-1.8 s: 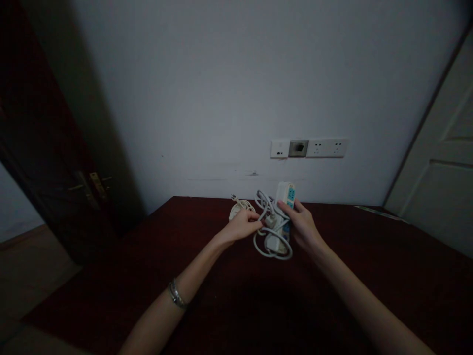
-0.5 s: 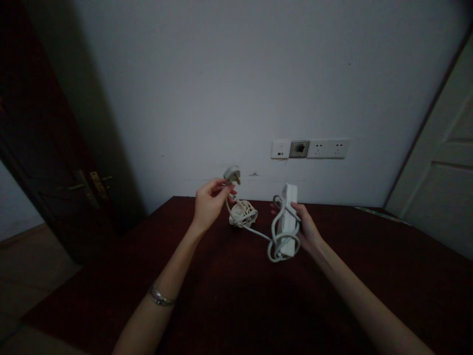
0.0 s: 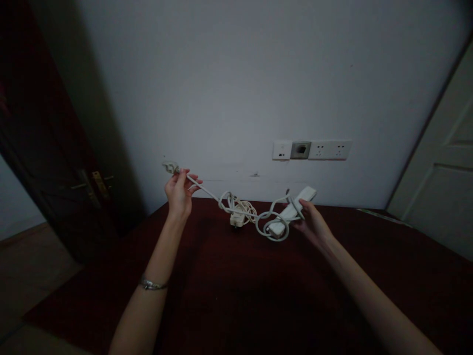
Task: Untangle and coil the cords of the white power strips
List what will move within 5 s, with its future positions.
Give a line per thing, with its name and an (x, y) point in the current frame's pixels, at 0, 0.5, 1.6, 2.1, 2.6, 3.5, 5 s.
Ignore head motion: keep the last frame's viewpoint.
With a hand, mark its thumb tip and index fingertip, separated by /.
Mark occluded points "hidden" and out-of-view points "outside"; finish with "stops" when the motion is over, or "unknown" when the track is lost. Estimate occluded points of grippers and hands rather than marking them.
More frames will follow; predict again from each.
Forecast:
white power strip with blue sockets and cord: (292, 212) (290, 211) (294, 211) (294, 212) (282, 219) (281, 227) (277, 222)
left hand: (186, 169)/(189, 172) (224, 186)/(226, 187) (235, 202)/(236, 208) (245, 221)/(252, 222) (251, 231)/(254, 234) (267, 227)/(269, 226) (266, 209)/(253, 198)
right hand: (298, 203)/(292, 202) (296, 199)/(292, 200) (301, 193)/(292, 196) (300, 194)/(292, 199) (286, 200)/(279, 203) (283, 206)/(280, 212) (282, 210)/(274, 212)

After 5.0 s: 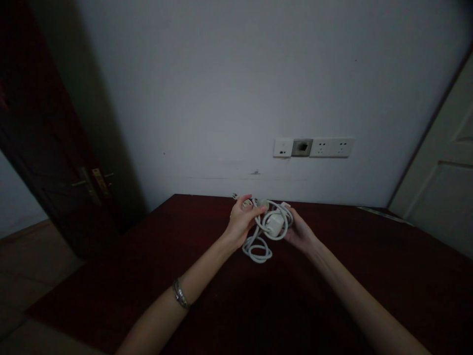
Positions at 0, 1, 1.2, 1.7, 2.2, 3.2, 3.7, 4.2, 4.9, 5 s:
white power strip with blue sockets and cord: (277, 220) (270, 230) (270, 234) (270, 237) (273, 238) (274, 239) (273, 237) (274, 221) (251, 225) (246, 229)
left hand: (266, 207)/(253, 196) (265, 209)/(250, 202) (268, 214)/(251, 201) (267, 221)/(256, 197) (267, 222)/(260, 204) (260, 211)/(249, 201) (265, 208)/(257, 202) (275, 218)/(263, 222) (253, 201)/(255, 197) (250, 200)/(253, 199)
right hand: (282, 208)/(275, 210) (268, 218)/(269, 217) (267, 221)/(268, 221) (268, 222)/(272, 223) (273, 223)/(277, 226) (274, 214)/(270, 213) (276, 201)/(278, 203) (290, 182)/(291, 187) (299, 173)/(301, 177) (303, 172)/(303, 177)

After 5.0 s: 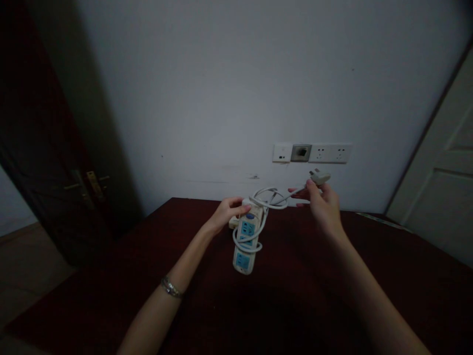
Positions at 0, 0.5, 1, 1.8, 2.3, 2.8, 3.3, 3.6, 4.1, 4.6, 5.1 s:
white power strip with blue sockets and cord: (248, 238) (240, 246) (238, 240) (254, 212) (251, 206) (250, 194) (249, 198) (261, 196) (276, 204) (275, 203) (270, 194)
left hand: (251, 208)/(254, 207) (251, 210)/(255, 215) (247, 218)/(254, 215) (254, 224)/(253, 210) (252, 218)/(260, 210) (245, 213)/(255, 209) (239, 213)/(249, 208) (245, 217)/(256, 212) (258, 229)/(270, 225) (261, 208)/(276, 219) (268, 213)/(262, 204)
right hand: (306, 179)/(305, 184) (347, 174)/(343, 180) (338, 175)/(332, 179) (342, 172)/(333, 172) (346, 168)/(331, 173) (393, 167)/(376, 167) unknown

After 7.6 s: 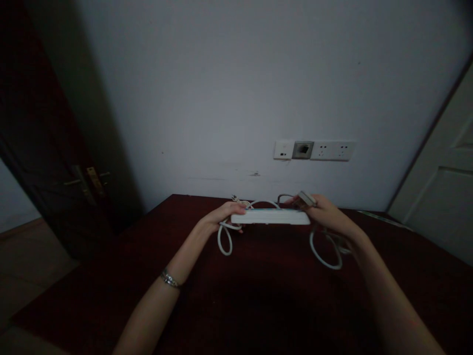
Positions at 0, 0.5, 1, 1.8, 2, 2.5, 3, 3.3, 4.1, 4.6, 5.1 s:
white power strip with blue sockets and cord: (270, 216) (271, 205) (302, 199) (298, 184) (296, 185) (301, 190) (311, 191) (296, 191) (274, 207) (272, 254) (295, 286)
left hand: (246, 213)/(251, 210) (239, 201)/(244, 201) (234, 198)/(235, 194) (241, 197)/(243, 205) (235, 193)/(236, 201) (225, 192)/(225, 199) (231, 206)/(228, 203) (229, 225)/(232, 216) (255, 224)/(259, 203) (248, 252)/(261, 238) (273, 290)/(277, 265)

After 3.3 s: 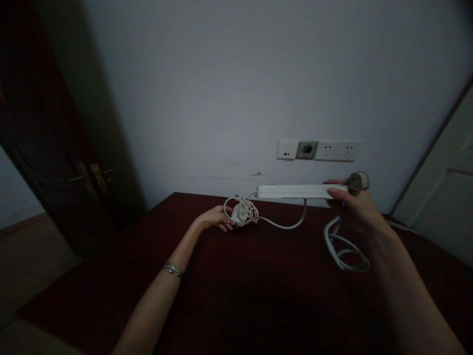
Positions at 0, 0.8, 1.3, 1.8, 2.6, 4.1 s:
white power strip with blue sockets and cord: (301, 191) (278, 208) (276, 254) (298, 287) (295, 289) (294, 286)
left hand: (231, 224)/(235, 216) (259, 224)/(262, 203) (251, 252)/(264, 238) (275, 291)/(280, 266) (282, 241)/(288, 230) (272, 217)/(271, 209)
right hand: (326, 190)/(327, 184) (293, 206)/(292, 195) (308, 202)/(303, 193) (302, 193)/(298, 189) (302, 185)/(297, 183) (345, 165)/(330, 171)

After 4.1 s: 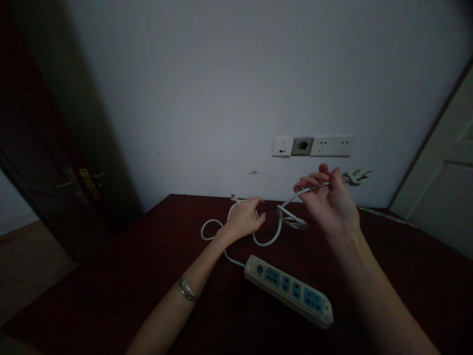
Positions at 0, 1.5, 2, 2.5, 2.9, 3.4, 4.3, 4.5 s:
left hand: (266, 218)/(265, 209) (258, 199)/(260, 201) (258, 201)/(262, 205) (259, 200)/(257, 203) (255, 202)/(254, 206) (249, 191)/(250, 192) stops
right hand: (337, 162)/(322, 168) (276, 202)/(266, 198) (266, 211)/(265, 202) (273, 194)/(269, 203) (291, 183)/(291, 188) (272, 192)/(273, 204) (257, 203)/(260, 195) (258, 202)/(262, 198)

